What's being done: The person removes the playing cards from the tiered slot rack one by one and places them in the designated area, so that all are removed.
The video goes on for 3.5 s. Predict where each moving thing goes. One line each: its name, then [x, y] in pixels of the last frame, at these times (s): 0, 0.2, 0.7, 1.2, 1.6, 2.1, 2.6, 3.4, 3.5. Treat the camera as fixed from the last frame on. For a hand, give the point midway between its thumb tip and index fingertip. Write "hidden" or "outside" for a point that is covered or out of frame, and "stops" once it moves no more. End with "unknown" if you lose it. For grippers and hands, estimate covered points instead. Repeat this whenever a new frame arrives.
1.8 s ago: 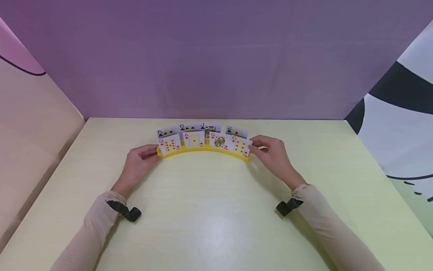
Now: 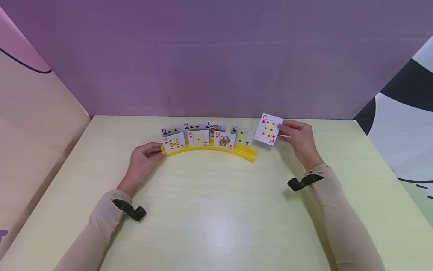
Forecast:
six of diamonds playing card: [269, 129] [268, 134] [268, 139] stops
right hand: [284, 125] [282, 129] [283, 133] [285, 133] [287, 133] [288, 133] [286, 130] [265, 121] [262, 121]

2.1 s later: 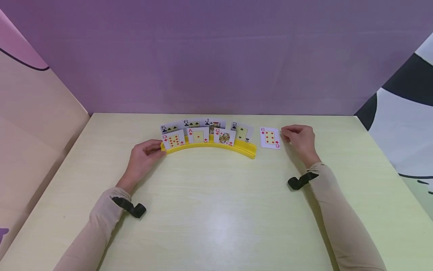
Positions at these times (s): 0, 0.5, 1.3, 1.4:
right hand: [288, 130] [286, 127] [266, 118] [263, 118]

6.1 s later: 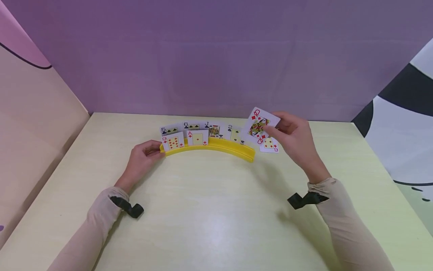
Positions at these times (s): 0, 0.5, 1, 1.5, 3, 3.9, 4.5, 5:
queen of diamonds playing card: [259, 126] [275, 127] [286, 129] [294, 134] [297, 143] [290, 146] stops
right hand: [270, 124] [289, 121] [297, 126] [305, 128] [309, 138] [305, 143] [307, 144] [296, 136]

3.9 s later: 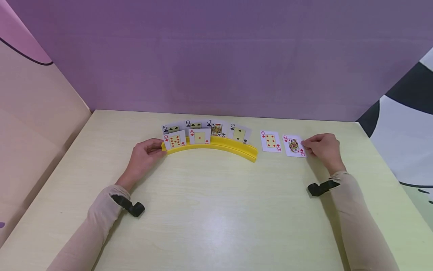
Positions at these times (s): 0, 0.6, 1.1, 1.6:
right hand: [308, 142] [311, 143] [300, 136] [282, 132]

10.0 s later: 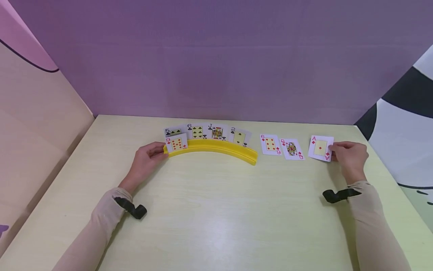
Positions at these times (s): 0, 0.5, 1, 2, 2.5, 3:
ace of diamonds playing card: [321, 148] [315, 149] [316, 150] [315, 155] stops
right hand: [334, 143] [328, 145] [329, 146] [320, 149] [322, 146] [310, 134]

